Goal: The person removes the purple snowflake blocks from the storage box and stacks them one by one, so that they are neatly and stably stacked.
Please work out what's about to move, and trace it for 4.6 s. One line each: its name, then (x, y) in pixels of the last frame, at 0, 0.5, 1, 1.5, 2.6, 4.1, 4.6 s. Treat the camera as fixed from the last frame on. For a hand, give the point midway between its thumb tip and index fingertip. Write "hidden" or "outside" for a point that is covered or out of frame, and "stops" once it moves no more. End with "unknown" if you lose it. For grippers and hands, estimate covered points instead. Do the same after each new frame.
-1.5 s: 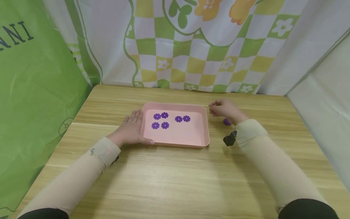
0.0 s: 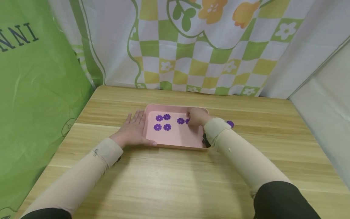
purple snowflake block: (188, 121) (188, 120) (188, 116) (199, 112) (227, 115) (231, 123) (230, 124)
right hand: (192, 122) (193, 118) (194, 114) (203, 112) (231, 113) (236, 121) (237, 121)

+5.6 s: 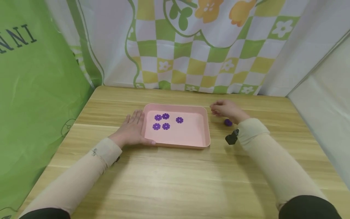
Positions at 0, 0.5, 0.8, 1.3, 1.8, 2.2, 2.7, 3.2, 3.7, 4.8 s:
purple snowflake block: (179, 120) (179, 120) (179, 120) (179, 120) (179, 120) (180, 120) (181, 120) (186, 117) (192, 113) (222, 112)
right hand: (212, 107) (192, 110) (183, 113) (180, 118) (181, 122) (183, 122) (185, 119) (190, 115) (196, 112) (227, 110)

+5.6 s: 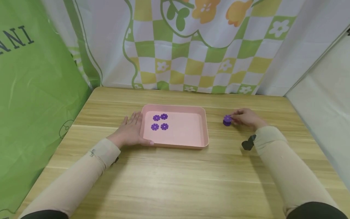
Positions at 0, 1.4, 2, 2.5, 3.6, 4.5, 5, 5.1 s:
right hand: (232, 117) (232, 119) (232, 119) (232, 119) (210, 106) (170, 117) (165, 124) (165, 124)

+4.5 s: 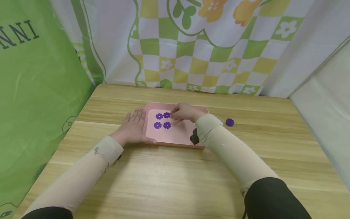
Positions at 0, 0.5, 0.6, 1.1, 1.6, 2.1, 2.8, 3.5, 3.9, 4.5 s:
purple snowflake block: (167, 125) (167, 125) (167, 125) (167, 125) (170, 124) (174, 118) (189, 112) (216, 111) (224, 115) (231, 118)
right hand: (173, 116) (168, 123) (168, 123) (171, 125) (174, 122) (178, 116) (194, 111) (220, 110) (228, 113) (236, 116)

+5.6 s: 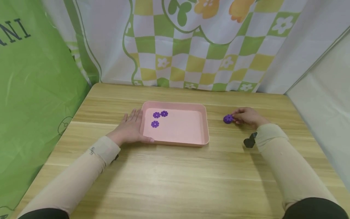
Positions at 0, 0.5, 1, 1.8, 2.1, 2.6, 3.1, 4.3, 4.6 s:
purple snowflake block: (164, 114) (164, 114) (164, 114) (164, 114) (164, 114) (164, 114) (164, 114) (167, 116) (174, 113)
right hand: (234, 115) (234, 116) (234, 114) (211, 104) (199, 105) (179, 106) (166, 111) (173, 113) (179, 111)

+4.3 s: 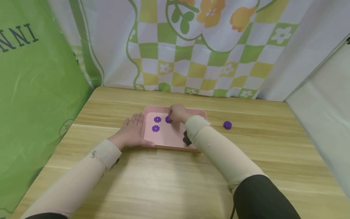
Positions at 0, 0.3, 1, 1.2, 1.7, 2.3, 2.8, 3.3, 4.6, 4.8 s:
purple snowflake block: (168, 120) (175, 117) (187, 113) (193, 112) (209, 111) (222, 115) (229, 119) (229, 122) stops
right hand: (174, 117) (180, 116) (191, 111) (197, 111) (213, 109) (227, 113) (232, 117) (233, 120) stops

